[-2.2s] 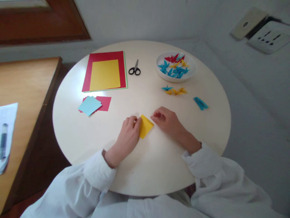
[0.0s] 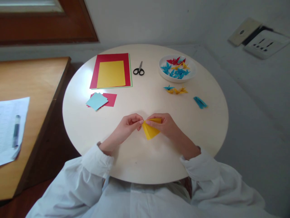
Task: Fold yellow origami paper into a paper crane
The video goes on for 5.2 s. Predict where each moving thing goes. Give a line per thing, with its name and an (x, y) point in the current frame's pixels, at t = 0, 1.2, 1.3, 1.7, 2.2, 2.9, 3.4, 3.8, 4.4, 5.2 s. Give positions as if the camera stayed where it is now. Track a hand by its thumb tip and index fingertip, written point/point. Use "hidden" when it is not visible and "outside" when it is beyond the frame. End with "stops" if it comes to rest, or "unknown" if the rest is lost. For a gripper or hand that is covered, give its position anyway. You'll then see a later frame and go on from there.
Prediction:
right hand: (145, 122)/(147, 124) (145, 122)/(147, 125) (145, 121)/(147, 124) (145, 121)/(147, 123) (144, 120)/(146, 123) (144, 122)/(146, 123) (143, 121)/(145, 124) (144, 120)/(146, 122) (144, 121)/(145, 119) (146, 119)/(146, 117)

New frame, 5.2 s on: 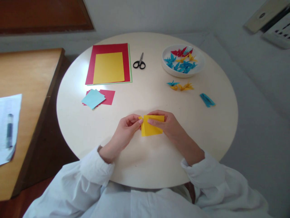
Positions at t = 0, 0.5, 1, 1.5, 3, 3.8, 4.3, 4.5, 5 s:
small yellow origami paper: (152, 126) (153, 126) (152, 126) (153, 126) (152, 122) (153, 120) (153, 119) stops
right hand: (146, 120)/(147, 117) (144, 121)/(148, 124) (144, 120)/(149, 125) (144, 121)/(148, 124) (145, 121)/(149, 124) (146, 121)/(146, 123) stops

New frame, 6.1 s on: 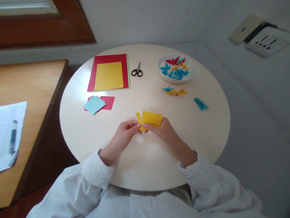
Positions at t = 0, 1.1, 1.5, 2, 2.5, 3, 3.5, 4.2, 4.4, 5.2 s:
narrow yellow paper strip: (139, 119) (139, 118) (138, 118) (140, 117) (138, 117) (140, 116) (139, 117) (136, 114) (135, 113) (145, 122)
left hand: (144, 125)/(145, 127) (145, 125)/(144, 129) (144, 124)/(143, 127) (144, 124)/(144, 127) (144, 125)/(143, 128) (144, 124)/(144, 128) (144, 124)/(143, 128) (141, 121)/(140, 125) (140, 122)/(139, 125) (144, 126)/(144, 129)
right hand: (142, 125)/(143, 124) (142, 125)/(143, 126) (143, 125)/(144, 125) (143, 125)/(144, 125) (142, 125)/(144, 127) (143, 125)/(145, 125) (142, 125)/(143, 126) (147, 118)/(147, 125) (152, 114)/(152, 111) (149, 123)/(143, 117)

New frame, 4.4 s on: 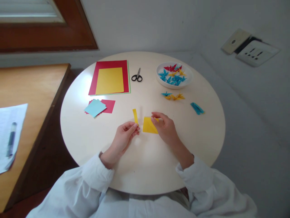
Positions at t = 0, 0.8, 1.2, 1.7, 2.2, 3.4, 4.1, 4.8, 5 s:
small yellow origami paper: (150, 125) (150, 126) (150, 126) (150, 126) (150, 126) (150, 126) (149, 126) (145, 128) (145, 127)
narrow yellow paper strip: (135, 117) (144, 124) (202, 102) (205, 105) (200, 107) stops
left hand: (140, 125)/(139, 128) (144, 129)/(144, 132) (144, 128)/(143, 130) (144, 128)/(143, 130) (143, 127)/(142, 129) (139, 128)/(140, 129) (146, 135)/(150, 130) (143, 132)/(144, 133) (143, 131)/(144, 132)
right hand: (152, 118)/(151, 115) (148, 127)/(142, 121) (205, 98)/(201, 96) (206, 101)/(202, 101) (202, 103)/(197, 101) (165, 114)/(163, 112) (154, 120)/(151, 113) (152, 132)/(147, 132) (150, 134)/(146, 133)

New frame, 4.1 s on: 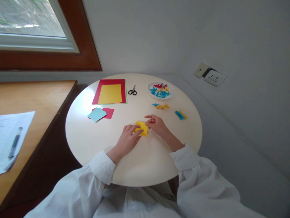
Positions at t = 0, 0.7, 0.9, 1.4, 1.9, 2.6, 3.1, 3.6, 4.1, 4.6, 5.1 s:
left hand: (140, 136)/(143, 131) (137, 134)/(138, 135) (137, 133)/(138, 135) (135, 132)/(136, 131) (134, 133)/(136, 132) (134, 132)/(135, 131) (134, 132)/(136, 130) (134, 132)/(138, 128) stops
right hand: (146, 124)/(144, 119) (145, 134)/(140, 134) (143, 135)/(140, 135) (142, 129)/(144, 133) (141, 129)/(144, 133) (141, 129)/(144, 133) (142, 128)/(144, 132) (141, 128)/(144, 132) (141, 128)/(144, 133) (141, 128)/(143, 129) (148, 129)/(146, 129)

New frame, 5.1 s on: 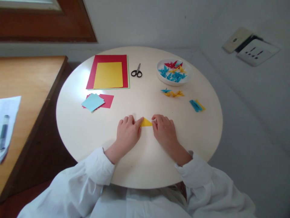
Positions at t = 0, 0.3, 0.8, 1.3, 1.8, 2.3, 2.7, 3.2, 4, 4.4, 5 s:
small yellow origami paper: (145, 122) (146, 123) (145, 123) (144, 122) (143, 122) (145, 121) (145, 121) (145, 123) (151, 120) (145, 109) (144, 111)
left hand: (138, 126)/(142, 118) (138, 125)/(142, 118) (135, 125)/(143, 118) (136, 124)/(142, 118) (132, 126)/(141, 118) (144, 137)/(146, 125) (144, 133)/(147, 124) (139, 127)/(141, 123) (141, 119)/(147, 120) (141, 103)/(143, 105) (138, 107)/(142, 107)
right hand: (154, 121)/(152, 120) (157, 124)/(150, 120) (145, 134)/(141, 126) (144, 134)/(141, 127) (151, 132)/(147, 126) (151, 132)/(146, 127) (152, 131)/(150, 121) (152, 129)/(149, 122) (165, 126)/(152, 117) (157, 107)/(153, 91) (154, 109)/(146, 108)

